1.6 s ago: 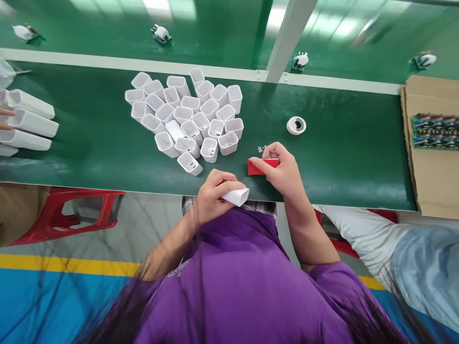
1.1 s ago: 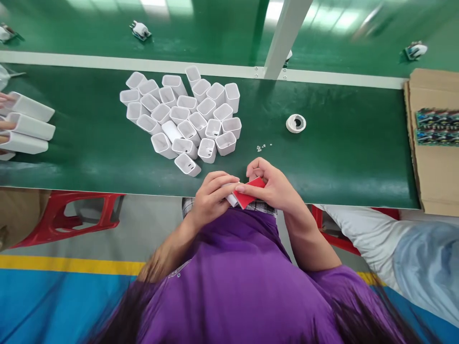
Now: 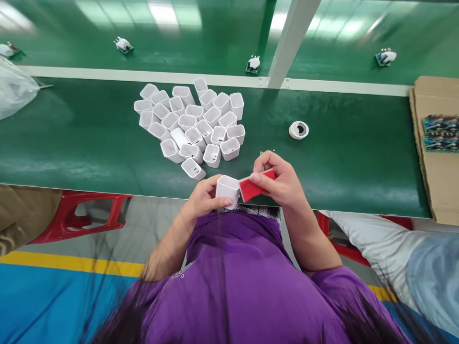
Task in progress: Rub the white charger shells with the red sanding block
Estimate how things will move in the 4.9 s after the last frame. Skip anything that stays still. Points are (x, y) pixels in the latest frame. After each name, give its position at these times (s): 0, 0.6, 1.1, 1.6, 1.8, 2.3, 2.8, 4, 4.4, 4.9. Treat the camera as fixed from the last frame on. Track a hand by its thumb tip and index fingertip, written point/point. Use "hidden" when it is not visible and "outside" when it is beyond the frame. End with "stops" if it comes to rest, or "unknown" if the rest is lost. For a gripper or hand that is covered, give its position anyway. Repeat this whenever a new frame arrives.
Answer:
red sanding block: (256, 185) (271, 171) (261, 179) (258, 178) (258, 177) (261, 175) (268, 173) (256, 184) (260, 186) (266, 196)
white charger shell: (227, 192) (223, 201) (53, 147) outside outside outside outside hidden hidden hidden
white charger shell: (146, 120) (146, 120) (146, 120) (146, 120) (146, 120) (119, 135) (239, 189) (245, 192) stops
left hand: (235, 204)/(233, 189) (229, 220)/(227, 198) (47, 145)/(28, 143) outside (66, 127)/(22, 108) (127, 141)/(119, 146) (250, 197)/(244, 176) (253, 196)/(250, 187) (254, 196)/(249, 189) (255, 197)/(248, 190)
right hand: (239, 174)/(252, 174) (261, 162)/(269, 168) (252, 173)/(259, 176) (250, 168)/(255, 173) (251, 167)/(255, 173) (257, 166)/(257, 171) (270, 167)/(260, 163) (259, 191)/(246, 177) (266, 198)/(255, 181) (264, 198)/(252, 182)

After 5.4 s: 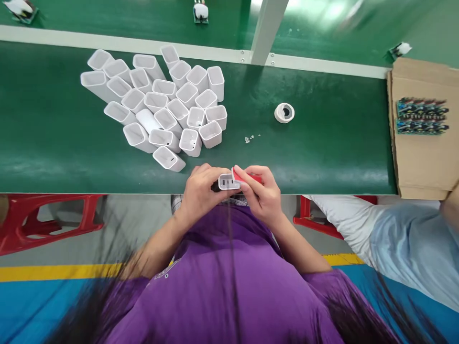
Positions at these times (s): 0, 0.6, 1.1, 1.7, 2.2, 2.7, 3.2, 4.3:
red sanding block: (246, 177) (262, 182) (236, 182) (240, 172) (253, 172) (243, 166) (240, 177) (245, 176)
white charger shell: (229, 183) (233, 192) (216, 189) (224, 181) (224, 179) (219, 180) (219, 185) (225, 175)
left hand: (241, 186)/(233, 177) (234, 189)/(241, 183) (235, 199)/(224, 178) (236, 183)/(228, 176) (237, 184)/(227, 176) (225, 176)/(226, 169) (230, 186)/(230, 176) (229, 188)/(238, 162)
right hand: (251, 186)/(239, 170) (269, 187)/(253, 177) (240, 189)/(223, 170) (242, 180)/(231, 163) (263, 165)/(243, 181) (252, 170)/(233, 156) (227, 176)/(219, 167) (232, 173)/(235, 177)

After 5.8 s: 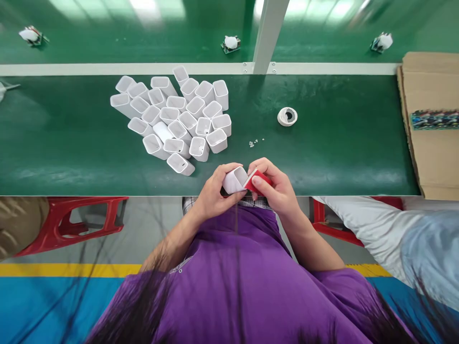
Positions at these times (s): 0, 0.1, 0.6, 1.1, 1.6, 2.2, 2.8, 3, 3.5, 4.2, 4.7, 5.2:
red sanding block: (258, 182) (254, 189) (242, 185) (251, 185) (253, 171) (247, 169) (243, 172) (242, 172) (244, 172) (254, 169) (249, 171) (248, 161)
white charger shell: (235, 180) (234, 180) (237, 181) (234, 179) (235, 185) (184, 184) (73, 149) (42, 140) (44, 137) stops
white charger shell: (122, 103) (122, 103) (122, 103) (122, 103) (122, 103) (122, 103) (122, 103) (122, 103) (120, 107) (237, 180) (237, 178) (239, 182)
left hand: (245, 191)/(240, 168) (243, 192)/(239, 168) (236, 190)/(246, 177) (238, 180)/(241, 166) (235, 183)/(237, 173) (155, 188)/(203, 169) (88, 148)/(62, 145) (51, 138)/(24, 135) (127, 113)/(120, 103) (238, 185)/(237, 175) (240, 183)/(239, 173) (242, 184)/(240, 177)
right hand: (252, 176)/(251, 182) (245, 186)/(248, 189) (225, 185)/(238, 177) (236, 184)/(247, 173) (245, 162)/(254, 166) (238, 164)/(245, 165) (237, 166)/(241, 167) (235, 167)/(240, 168) (238, 165)/(242, 167) (250, 161)/(251, 157) (234, 164)/(236, 169) (239, 153)/(242, 158)

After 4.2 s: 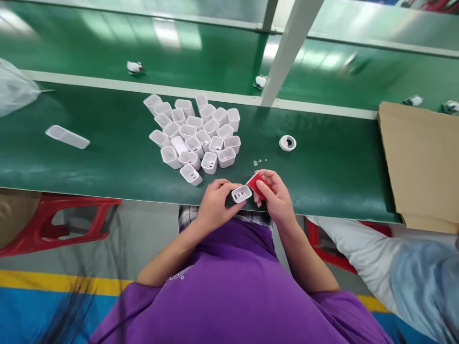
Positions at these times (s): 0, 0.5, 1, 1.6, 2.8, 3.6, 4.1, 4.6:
red sanding block: (258, 185) (254, 187) (254, 177) (259, 192) (267, 185) (258, 190) (256, 191) (260, 199)
right hand: (256, 178)/(256, 174) (242, 179)/(241, 183) (247, 170)/(248, 174) (246, 178)/(249, 184) (254, 173)/(259, 180) (245, 183)/(246, 184) (242, 184)/(249, 191) (253, 189)/(251, 192)

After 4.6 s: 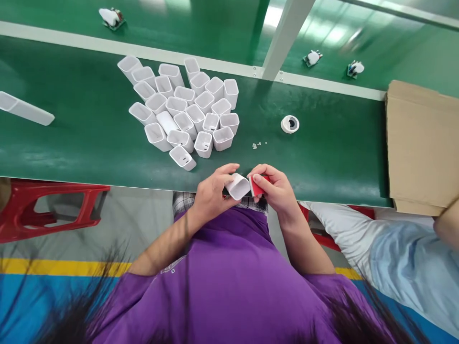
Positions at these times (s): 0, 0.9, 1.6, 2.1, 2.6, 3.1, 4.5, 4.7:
red sanding block: (259, 185) (252, 194) (260, 191) (260, 186) (264, 174) (261, 188) (267, 193) (259, 181)
white charger shell: (238, 186) (239, 180) (244, 178) (246, 179) (244, 180) (247, 180) (247, 181) (243, 181)
left hand: (241, 190)/(237, 181) (241, 186)/(245, 172) (241, 190)/(246, 174) (243, 188)/(248, 174) (241, 191)/(242, 174) (243, 185)/(245, 177) stops
right hand: (252, 174)/(249, 178) (236, 195)/(240, 179) (246, 187)/(245, 176) (246, 178)/(247, 177) (254, 166)/(250, 170) (248, 179)/(246, 175) (253, 178)/(255, 184) (255, 175)/(256, 180)

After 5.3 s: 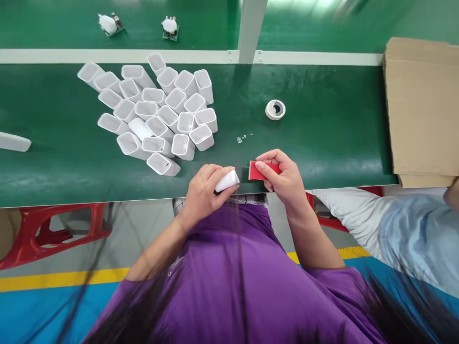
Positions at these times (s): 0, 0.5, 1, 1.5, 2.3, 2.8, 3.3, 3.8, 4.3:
red sanding block: (263, 171) (249, 182) (244, 169) (246, 172) (253, 163) (252, 162) (253, 162) (250, 187) (248, 187)
white charger shell: (227, 181) (223, 175) (226, 188) (218, 180) (52, 139) stops
white charger shell: (113, 124) (113, 124) (113, 124) (113, 124) (113, 124) (113, 124) (126, 192) (228, 182) (233, 184)
left hand: (236, 183)/(233, 170) (238, 196)/(229, 160) (240, 202)/(226, 180) (206, 183)/(231, 178) (73, 136)/(37, 130) (130, 142)/(107, 112) (125, 210)/(122, 152) (234, 195)/(238, 164) (234, 197)/(241, 164)
right hand: (256, 162)/(258, 164) (236, 175)/(237, 171) (227, 164)/(237, 167) (233, 160)/(238, 165) (243, 154)/(245, 158) (242, 154)/(243, 156) (240, 157)/(243, 157) (239, 188)/(241, 182) (232, 183)/(240, 189)

